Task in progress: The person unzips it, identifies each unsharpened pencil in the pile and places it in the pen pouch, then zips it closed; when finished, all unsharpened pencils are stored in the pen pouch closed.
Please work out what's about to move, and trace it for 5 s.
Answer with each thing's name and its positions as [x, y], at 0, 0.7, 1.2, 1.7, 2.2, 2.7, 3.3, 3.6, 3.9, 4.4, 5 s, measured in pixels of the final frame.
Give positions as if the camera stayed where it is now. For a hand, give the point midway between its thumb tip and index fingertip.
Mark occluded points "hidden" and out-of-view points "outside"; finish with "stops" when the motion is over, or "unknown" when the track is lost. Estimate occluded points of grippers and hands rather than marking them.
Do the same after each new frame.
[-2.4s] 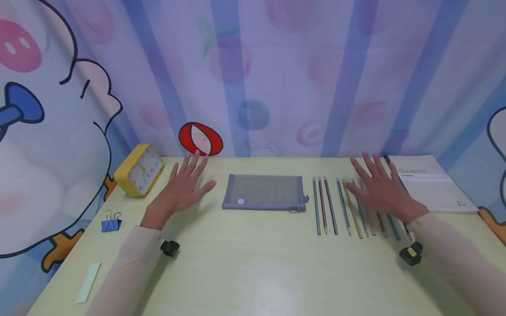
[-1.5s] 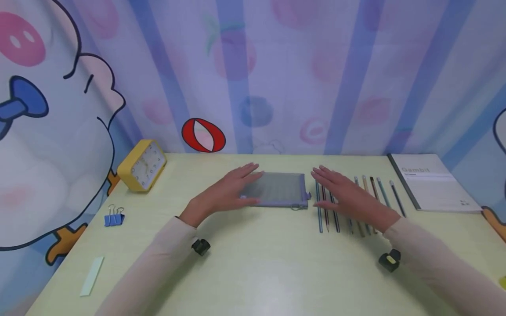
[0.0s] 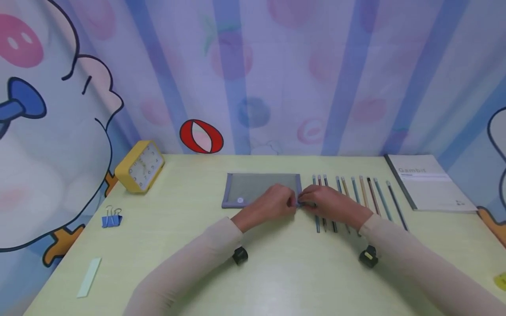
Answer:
left hand: [290, 204] [290, 193] [284, 187] [268, 189] [244, 190] [219, 189] [217, 184] [226, 189] [232, 190] [249, 186] [257, 189]
right hand: [297, 202] [294, 197] [297, 192] [298, 192] [303, 191] [305, 192] [302, 188] stops

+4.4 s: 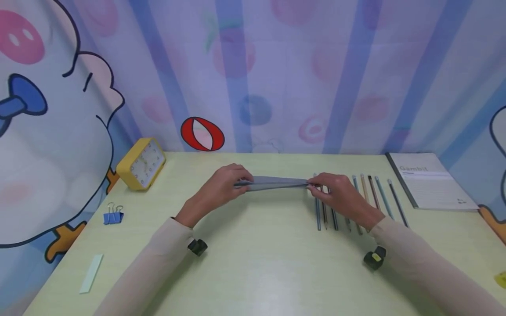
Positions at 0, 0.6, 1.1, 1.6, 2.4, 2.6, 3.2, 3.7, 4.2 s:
gray mesh zipper pen pouch: [266, 183] [267, 186] [268, 195] [268, 196] [264, 194] stops
left hand: [251, 184] [258, 187] [261, 193] [259, 190] [256, 187] stops
right hand: [304, 185] [303, 186] [302, 185] [318, 178] [365, 175] [371, 179] [373, 186] [371, 188] [373, 191]

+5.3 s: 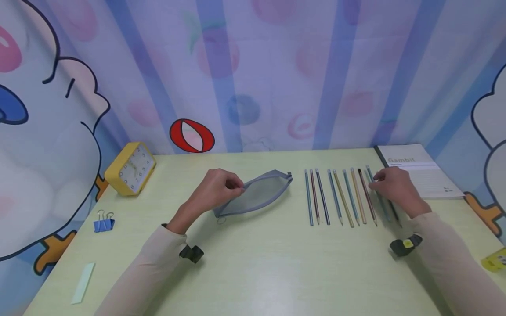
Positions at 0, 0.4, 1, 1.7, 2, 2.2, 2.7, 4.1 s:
teal unsharpened pencil: [379, 195] [363, 189] [306, 211] [267, 203] [257, 201] [255, 201] hidden hidden
left hand: [245, 189] [246, 188] [250, 188] [257, 188] [259, 188] [259, 187] [260, 188] [255, 185]
right hand: [362, 180] [346, 171] [295, 192] [267, 188] [265, 184] [264, 184] [263, 182] [335, 169]

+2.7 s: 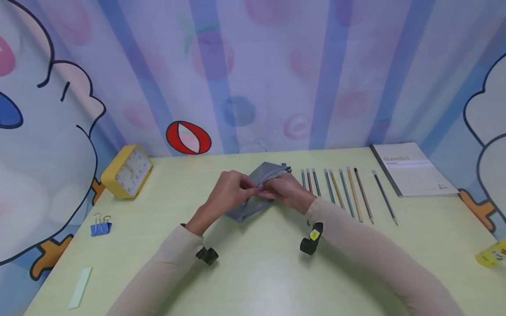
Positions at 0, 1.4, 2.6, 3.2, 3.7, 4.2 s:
orange unsharpened pencil: [355, 195] [355, 195] [355, 195] [354, 194] [351, 190] [326, 187]
right hand: [260, 182] [331, 169] [345, 179] [344, 184] [341, 183] [316, 173]

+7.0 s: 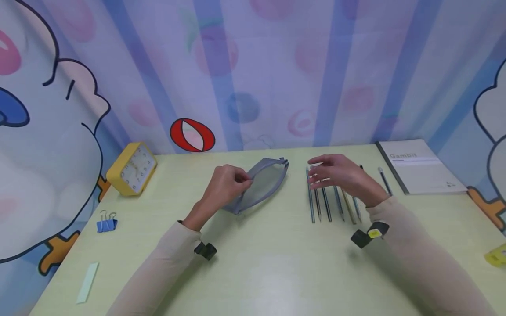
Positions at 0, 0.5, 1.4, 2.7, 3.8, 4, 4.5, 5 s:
yellow unsharpened pencil: [348, 203] [348, 203] [347, 195] [345, 190] [271, 194] [262, 191] hidden hidden
right hand: [304, 165] [335, 175] [335, 181] [329, 176] [263, 177] [258, 175] stops

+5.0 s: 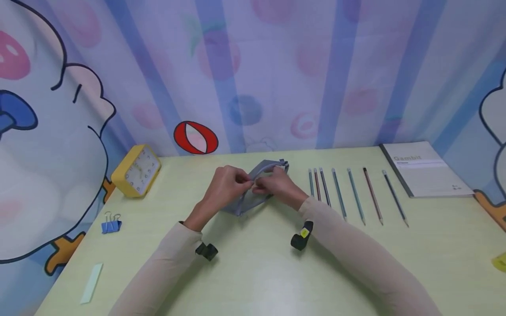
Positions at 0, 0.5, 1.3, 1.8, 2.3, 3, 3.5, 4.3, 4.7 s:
dark blue striped unsharpened pencil: [326, 191] [326, 191] [326, 191] [326, 191] [326, 191] [335, 196] [333, 192] [290, 201] [265, 191]
right hand: [258, 175] [276, 173] [319, 175] [318, 180] [319, 181] [317, 181] [317, 177] [275, 185] [260, 179]

